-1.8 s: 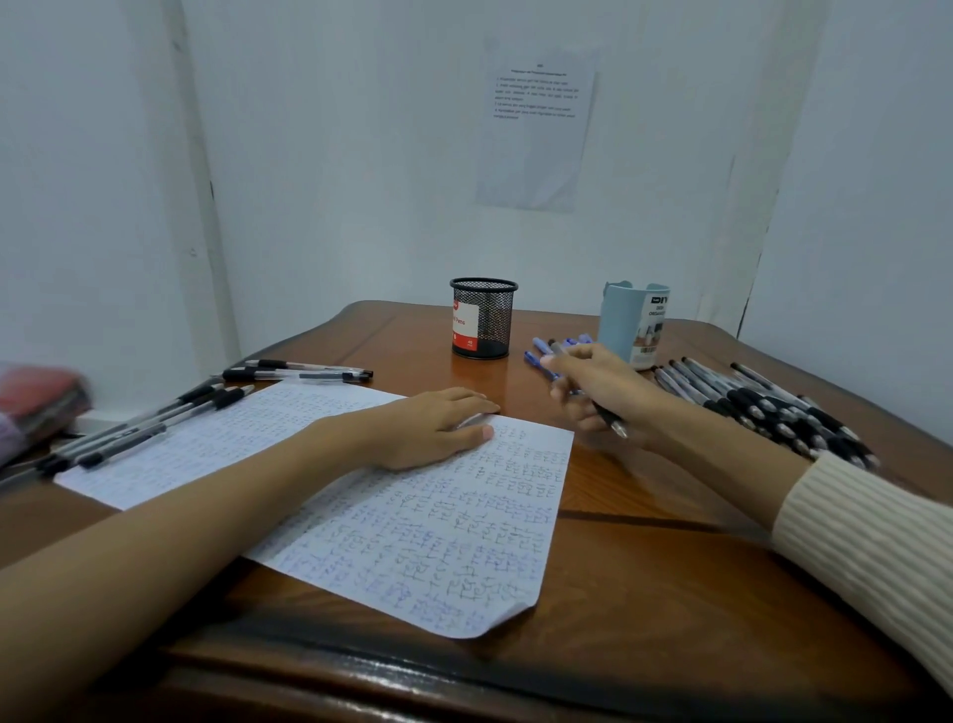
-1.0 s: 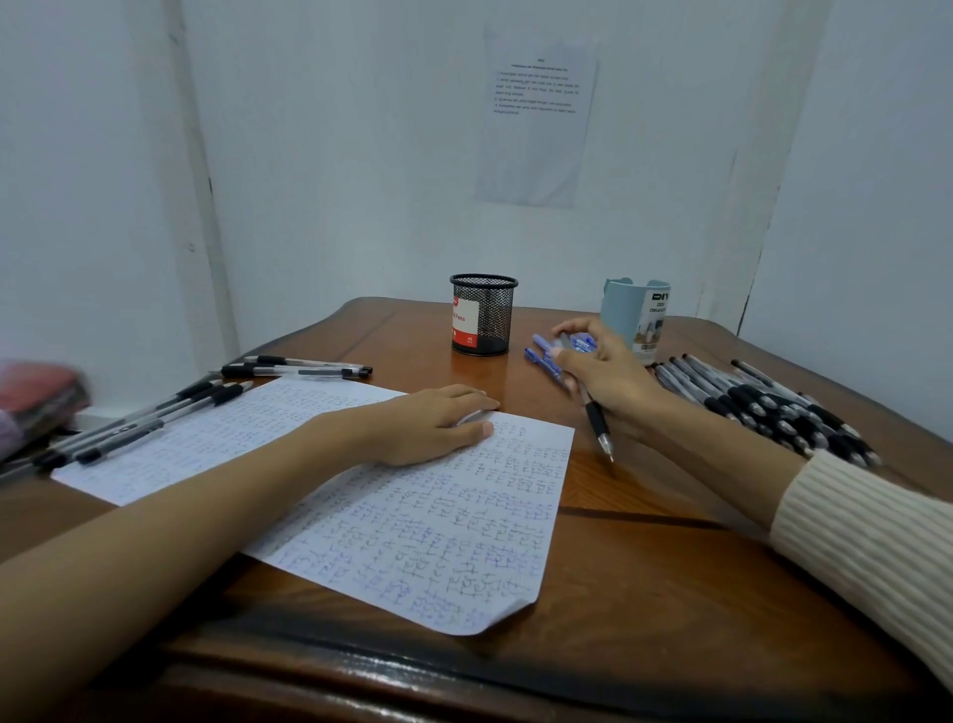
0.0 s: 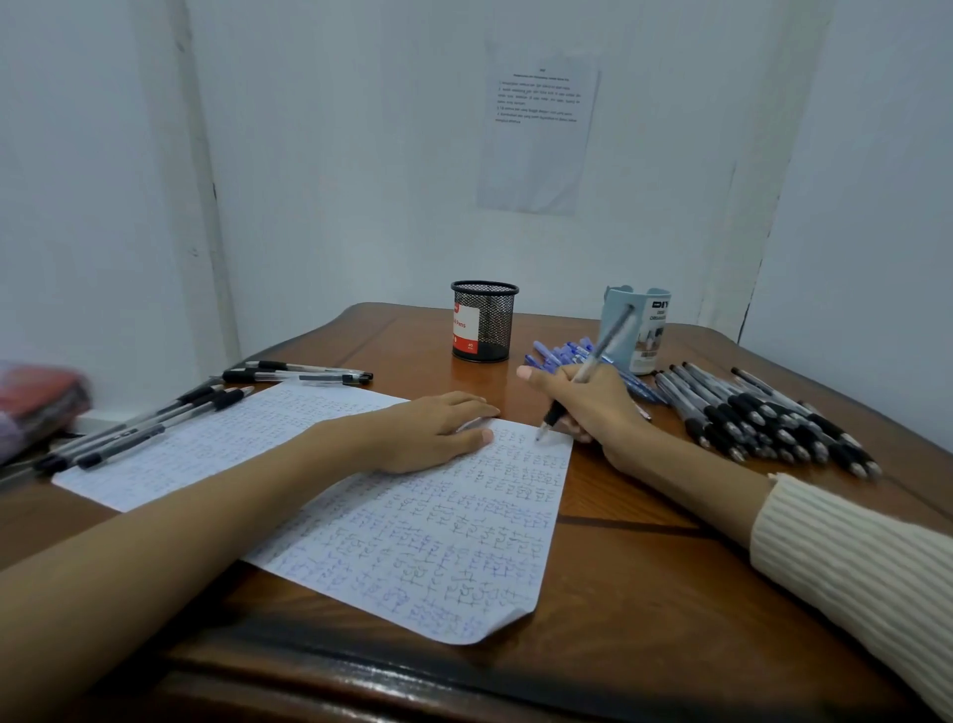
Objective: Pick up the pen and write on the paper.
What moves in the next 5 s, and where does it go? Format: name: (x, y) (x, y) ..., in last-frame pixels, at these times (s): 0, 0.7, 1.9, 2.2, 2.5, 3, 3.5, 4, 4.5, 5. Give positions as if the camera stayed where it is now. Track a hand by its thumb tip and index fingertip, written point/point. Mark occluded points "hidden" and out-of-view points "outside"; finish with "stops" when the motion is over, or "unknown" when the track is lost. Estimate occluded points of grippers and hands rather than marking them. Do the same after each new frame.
clear pen with black grip: (585, 373) (576, 376) (582, 370) (600, 359) (567, 403) (566, 399) (723, 375) hidden hidden hidden
clear pen with black grip: (305, 368) (305, 368) (305, 368) (305, 368) (305, 368) (305, 368) (305, 368) (298, 368) (292, 368) (339, 337)
left hand: (495, 430)/(505, 408) (495, 430)/(505, 408) (495, 430)/(505, 407) (495, 430)/(505, 407) (496, 430)/(506, 408) (495, 430)/(506, 409) (497, 430)/(510, 406) (397, 367)/(402, 336) (279, 387)/(269, 371) (280, 379)/(280, 348)
right hand: (519, 369)/(555, 399) (531, 386)/(556, 405) (542, 378)/(557, 400) (569, 319)/(562, 381) (527, 364)/(528, 395) (518, 375)/(524, 394) (697, 364)/(718, 372) (547, 338)/(548, 324) (318, 379)/(319, 366) (376, 325)/(375, 316)

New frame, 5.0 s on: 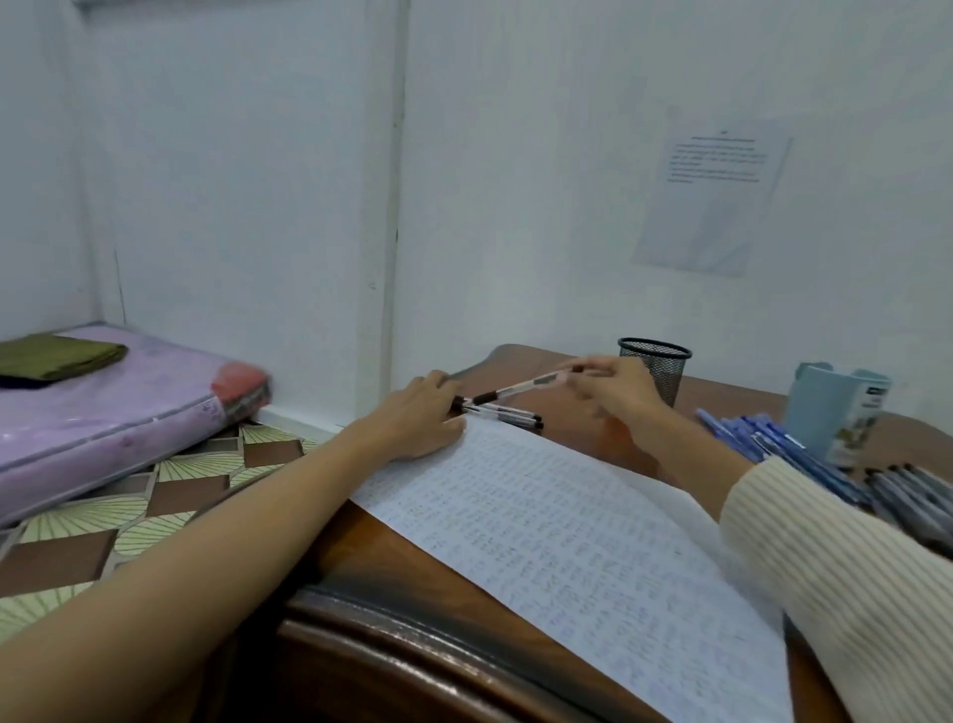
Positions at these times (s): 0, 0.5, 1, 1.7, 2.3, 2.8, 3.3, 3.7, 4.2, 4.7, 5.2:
clear pen with black grip: (529, 383) (797, 454) (817, 497) (822, 456) (818, 472) (829, 472) (826, 471) (828, 469) (839, 470) (813, 506) hidden
left hand: (466, 413)/(464, 383) (686, 498)/(686, 476) (711, 521)/(722, 490) (707, 522)/(697, 484) stops
right hand: (557, 375)/(555, 366) (800, 418)/(826, 391) (789, 426)/(779, 413) (799, 431)/(741, 442) (734, 483)/(779, 502) (737, 479)/(779, 498) (737, 482)/(777, 500) (737, 478)/(776, 497) (731, 452)/(750, 446) (759, 440)/(715, 465) (788, 447)/(789, 472)

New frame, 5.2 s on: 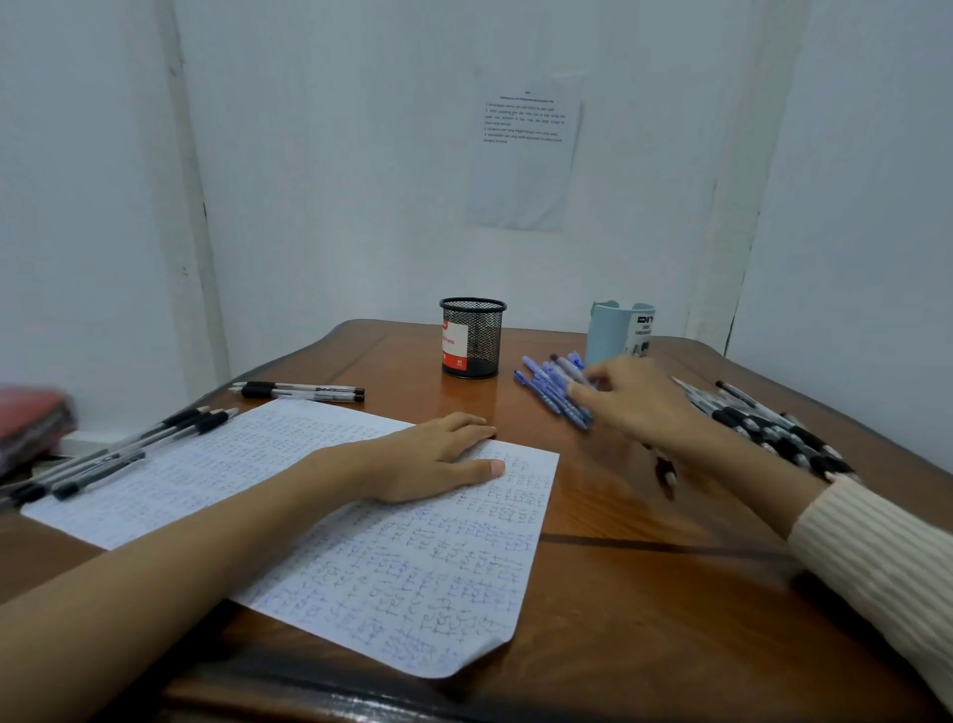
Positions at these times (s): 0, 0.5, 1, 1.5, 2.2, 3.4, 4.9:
clear pen with black grip: (299, 388) (299, 388) (299, 388) (299, 388) (299, 388) (332, 365) (610, 392)
left hand: (507, 462)/(506, 427) (508, 461)/(508, 426) (508, 461)/(511, 425) (513, 457)/(508, 423) (302, 396)/(303, 390) (260, 410)/(280, 400) (496, 468)/(516, 430)
right hand: (567, 379)/(575, 400) (630, 428)/(640, 404) (712, 368)/(727, 373) (703, 373)/(721, 383) (446, 342)/(431, 339) (390, 348)/(386, 348) (587, 392)/(580, 377)

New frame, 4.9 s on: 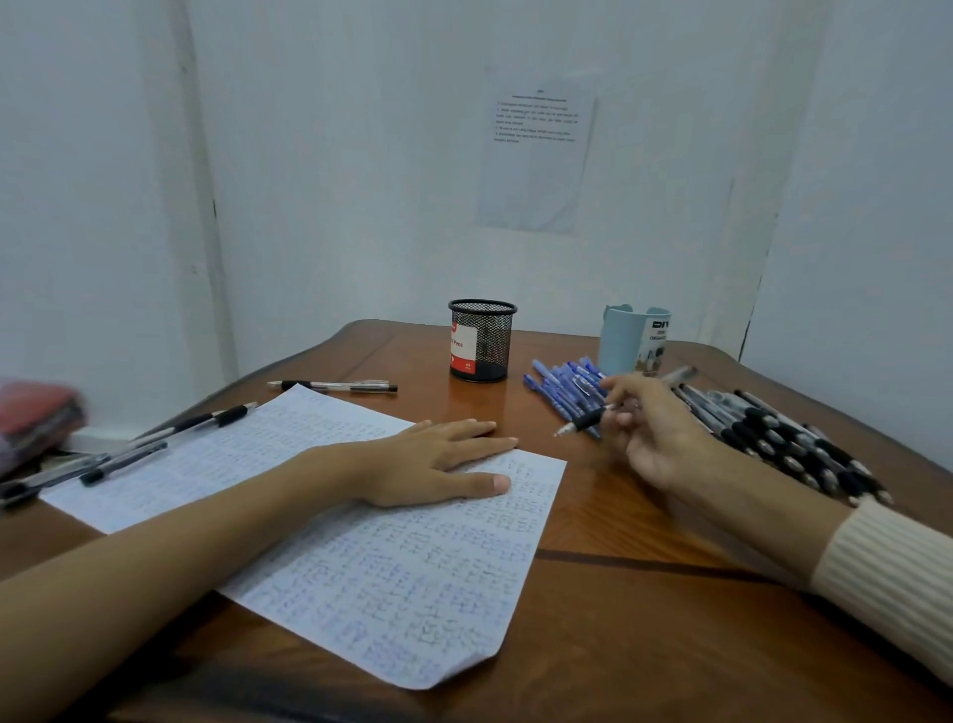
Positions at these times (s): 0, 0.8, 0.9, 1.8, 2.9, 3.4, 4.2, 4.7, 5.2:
clear pen with black grip: (627, 401) (578, 391) (577, 392) (579, 393) (578, 411) (563, 400) hidden hidden hidden
left hand: (506, 478)/(526, 438) (507, 482)/(520, 434) (506, 485)/(520, 434) (506, 482)/(519, 431) (507, 480)/(520, 432) (508, 479)/(520, 433) (504, 453)/(510, 422) (194, 434)/(181, 381) (159, 467)/(173, 435)
right hand: (601, 400)/(594, 384) (512, 407)/(554, 433) (510, 411)/(554, 435) (528, 417)/(553, 435) (539, 382)/(537, 382) (547, 373)/(540, 418) (687, 381)/(685, 377) (318, 381)/(287, 365) (223, 419)/(186, 404)

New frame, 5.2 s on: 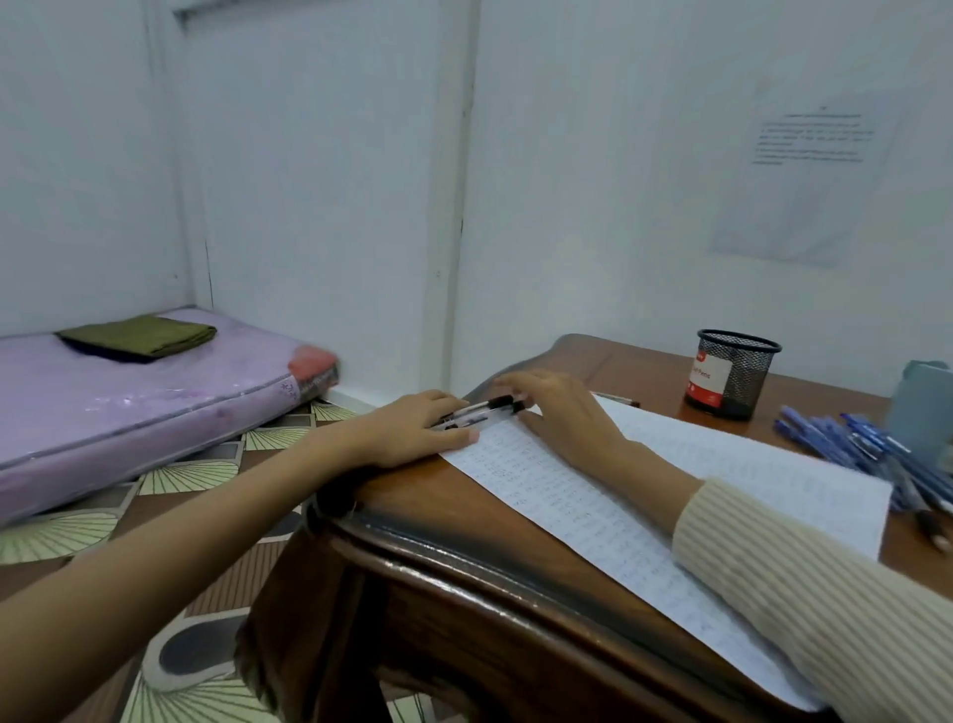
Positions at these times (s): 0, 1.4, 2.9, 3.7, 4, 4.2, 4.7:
clear pen with black grip: hidden outside outside (948, 460) stops
left hand: (489, 434)/(478, 410) (761, 502)/(764, 457) (792, 523)/(789, 477) (809, 534)/(789, 480) stops
right hand: (516, 406)/(490, 387) (894, 393)/(869, 436) (900, 411)/(831, 455) (827, 479)/(872, 519) (826, 469)/(871, 514) (821, 477)/(868, 517) (823, 469)/(862, 513)

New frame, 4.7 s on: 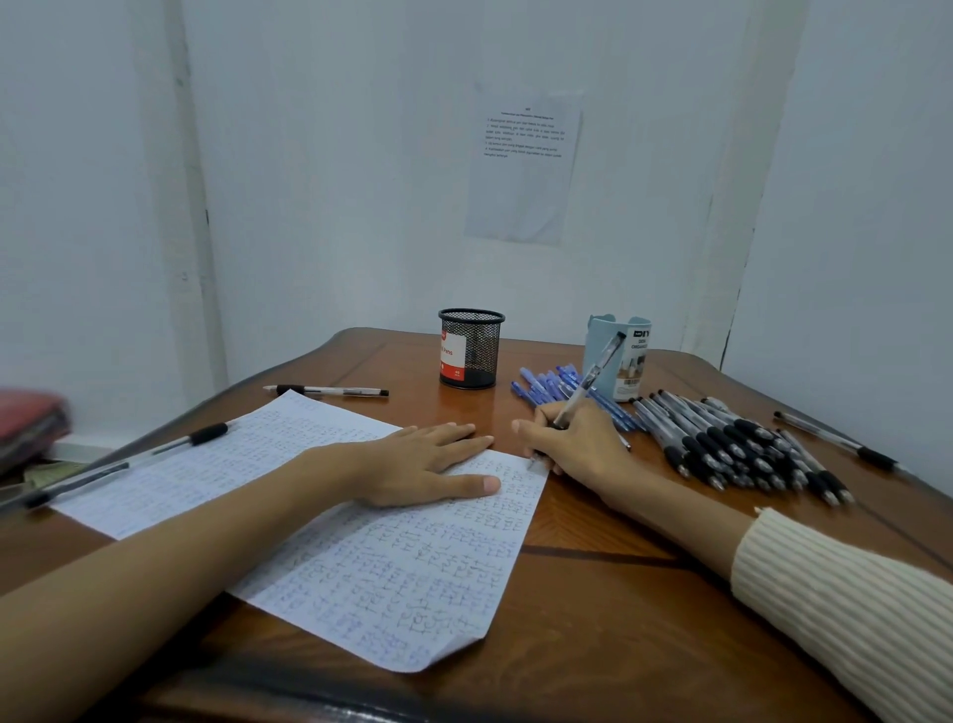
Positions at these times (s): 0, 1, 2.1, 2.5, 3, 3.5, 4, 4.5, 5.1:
clear pen with black grip: (578, 397) (570, 424) (589, 433) (589, 433) (589, 433) (589, 433) hidden hidden hidden
clear pen with black grip: (133, 462) (133, 462) (133, 462) (133, 462) (133, 462) (135, 463) (475, 368) (584, 406) (612, 399)
handwritten sheet of paper: (322, 502) (322, 502) (322, 502) (322, 502) (322, 502) (322, 502) (342, 501) (382, 512) (324, 492)
left hand: (496, 485)/(497, 436) (493, 480)/(500, 435) (512, 474)/(501, 435) (463, 450)/(464, 410) (183, 471)/(155, 406) (158, 485)/(125, 498) (327, 456)/(340, 400) (498, 480)/(512, 443) (487, 477)/(511, 455)
right hand: (516, 422)/(537, 453) (560, 379)/(532, 400) (630, 418)/(629, 409) (552, 387)/(539, 385) (256, 409)/(206, 385) (214, 432)/(188, 430) (456, 391)/(450, 406) (559, 378)/(581, 330) (558, 395)/(591, 396)

